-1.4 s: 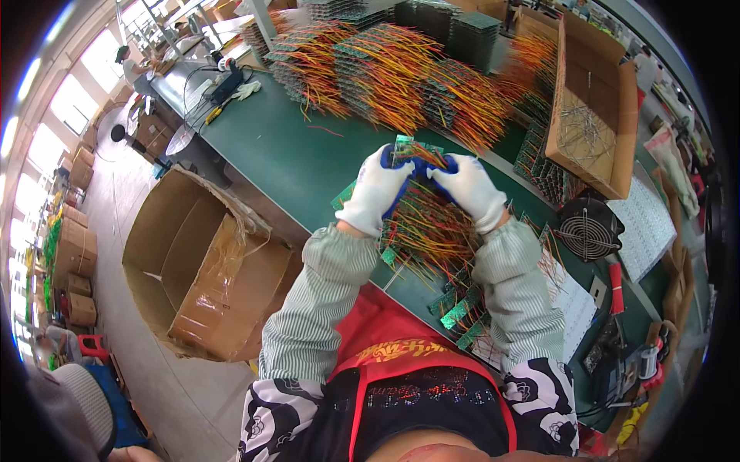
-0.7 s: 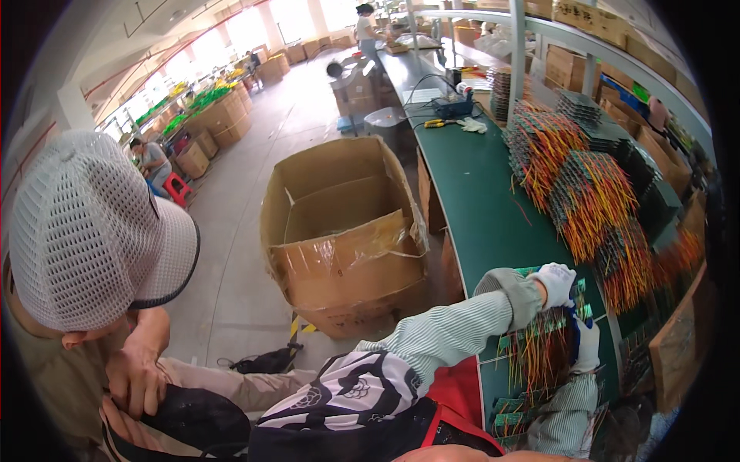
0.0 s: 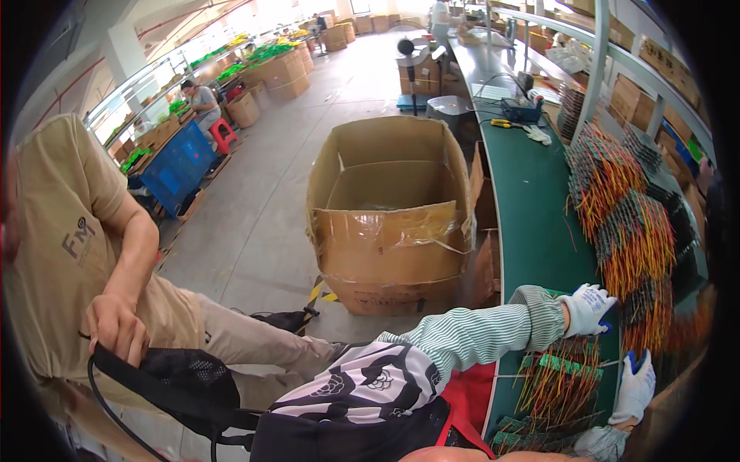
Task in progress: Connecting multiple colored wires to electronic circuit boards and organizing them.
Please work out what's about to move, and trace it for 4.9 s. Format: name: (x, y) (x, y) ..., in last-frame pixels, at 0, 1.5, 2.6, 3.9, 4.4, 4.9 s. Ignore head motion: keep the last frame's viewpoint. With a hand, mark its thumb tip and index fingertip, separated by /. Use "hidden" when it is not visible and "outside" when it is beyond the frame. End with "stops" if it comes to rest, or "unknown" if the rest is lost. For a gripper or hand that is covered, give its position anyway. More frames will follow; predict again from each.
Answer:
green circuit board panel with red and yellow wires: (572, 356) (554, 347) (541, 355) (536, 371) stops
left hand: (604, 333)/(608, 300) (559, 325)/(559, 303) (537, 314)/(535, 293) (520, 322)/(523, 297) (515, 322)/(519, 296) (514, 320)/(514, 296)
right hand: (632, 361)/(649, 350) (599, 333)/(614, 300) (563, 325)/(569, 279) (529, 353)/(539, 297) (523, 350)/(531, 300) (522, 340)/(529, 293)

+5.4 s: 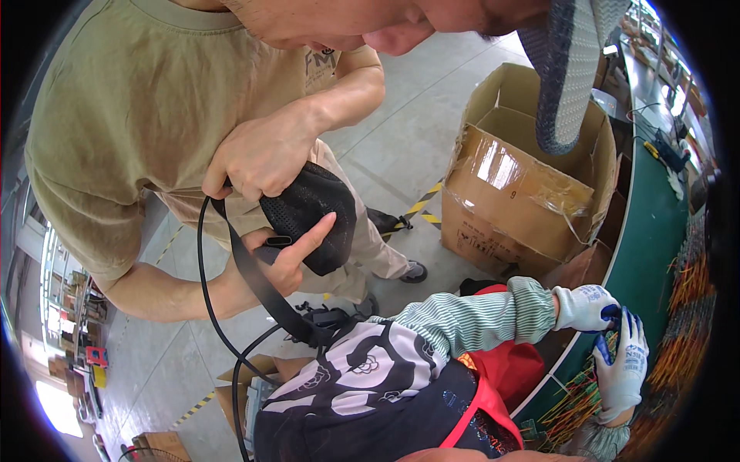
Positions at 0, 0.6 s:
right hand: (604, 350)/(628, 311) (599, 365)/(623, 327)

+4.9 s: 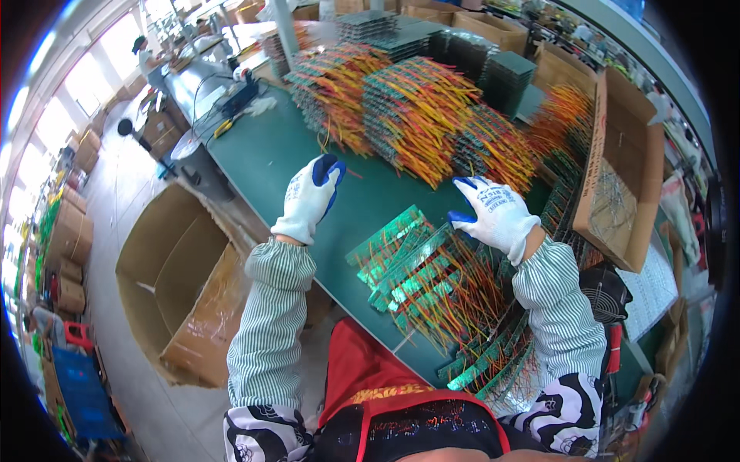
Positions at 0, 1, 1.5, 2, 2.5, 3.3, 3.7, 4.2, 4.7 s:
green circuit board panel with red and yellow wires: (416, 98) (416, 98) (422, 94) (410, 85) (436, 147) (429, 280) (406, 297) (406, 300) (415, 295)
left hand: (334, 169)/(329, 159) (387, 76)/(363, 65) (399, 76)/(379, 54) (380, 76)/(376, 70) (390, 163)/(388, 142) (446, 222)/(454, 206) (427, 245)/(436, 232) (422, 257)/(432, 242) (430, 254)/(439, 238)
right hand: (454, 219)/(462, 181) (414, 289)/(404, 246) (466, 243)/(476, 189) (486, 163)/(507, 122) (472, 120)/(469, 107) (450, 247)/(450, 230) (423, 268)/(427, 247) (424, 277)/(422, 250) (434, 280)/(434, 256)

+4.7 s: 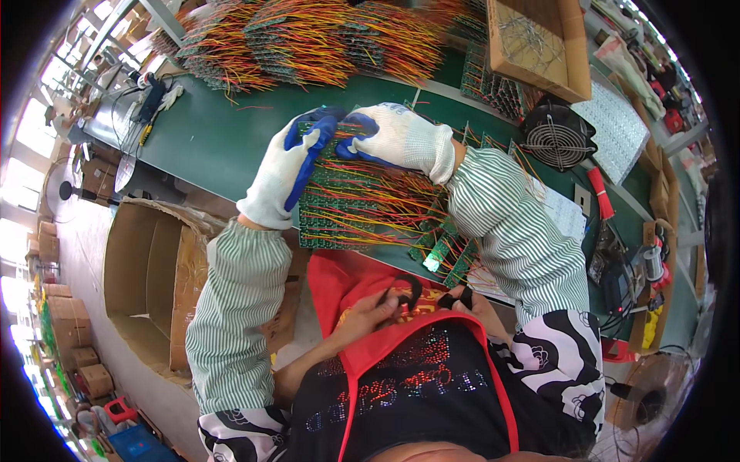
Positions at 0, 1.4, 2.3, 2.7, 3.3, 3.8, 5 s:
green circuit board panel with red and yellow wires: (358, 191) (368, 167) (367, 150) (367, 159) (353, 159) (375, 154) (382, 152)
left hand: (327, 122)/(337, 111) (340, 110)/(347, 101) (340, 82)/(346, 71) (355, 112)/(358, 91) (349, 106)/(352, 91) (360, 113)/(362, 102) (321, 140)/(300, 110)
right hand: (347, 148)/(342, 131) (361, 128)/(367, 114) (379, 128)/(371, 108) (365, 156)/(364, 133) (365, 146)/(365, 123) (369, 150)/(367, 131) (355, 179)/(345, 161)

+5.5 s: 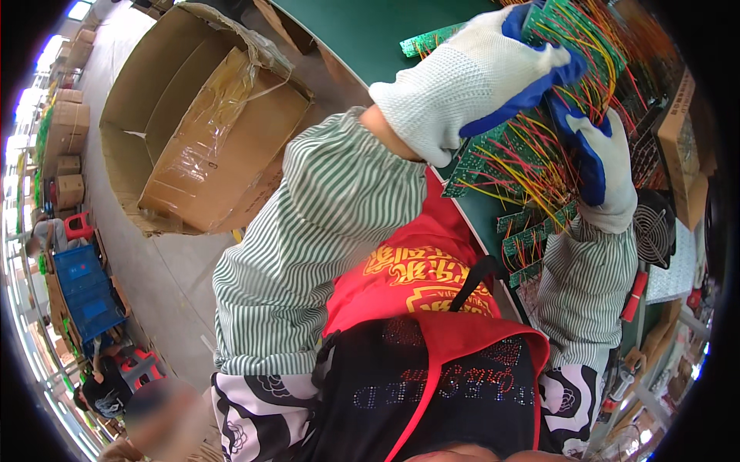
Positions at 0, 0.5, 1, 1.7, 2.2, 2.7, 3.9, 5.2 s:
green circuit board panel with red and yellow wires: (538, 121) (548, 111) (542, 112) (557, 110) (538, 55) (537, 73) (558, 111) (519, 102)
left hand: (562, 53)/(562, 46) (552, 64)/(528, 21) (547, 73)/(549, 64) (573, 67)/(574, 57) (529, 32)/(534, 28) (535, 58)/(535, 56) (565, 70)/(566, 74) (489, 85)/(479, 37)
right hand: (561, 115)/(553, 95) (539, 109)/(552, 85) (538, 115)/(530, 84) (557, 103)/(539, 79) (553, 47)/(551, 36) (555, 66)/(566, 80) (553, 112)/(546, 125) (516, 120)/(553, 142)

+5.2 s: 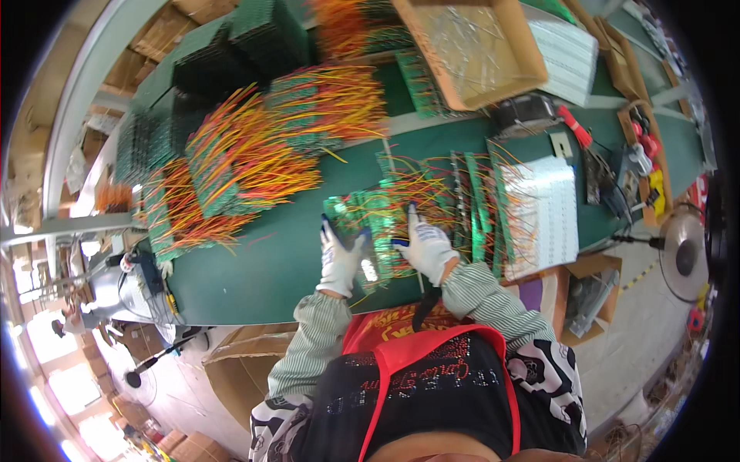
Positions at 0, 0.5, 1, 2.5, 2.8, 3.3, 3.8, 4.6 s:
green circuit board panel with red and yellow wires: (382, 225) (358, 233) (358, 233) hidden hidden hidden hidden hidden
green circuit board panel with red and yellow wires: (237, 144) (237, 144) (225, 153) (390, 255) (396, 261) (395, 250) (383, 240) (395, 234)
left hand: (364, 239)/(322, 220) (198, 171)/(180, 170) (197, 153)/(181, 151) (343, 227)/(356, 194) (368, 223)/(375, 207) (367, 206)/(372, 194) (364, 207)/(358, 193) (371, 200)/(374, 186)
right hand: (394, 248)/(417, 208) (367, 246)/(364, 210) (366, 247)/(366, 205) (386, 245)/(381, 218) (388, 237)/(391, 220) (391, 227)/(384, 206) (380, 222)/(394, 199) (389, 210)/(390, 192)

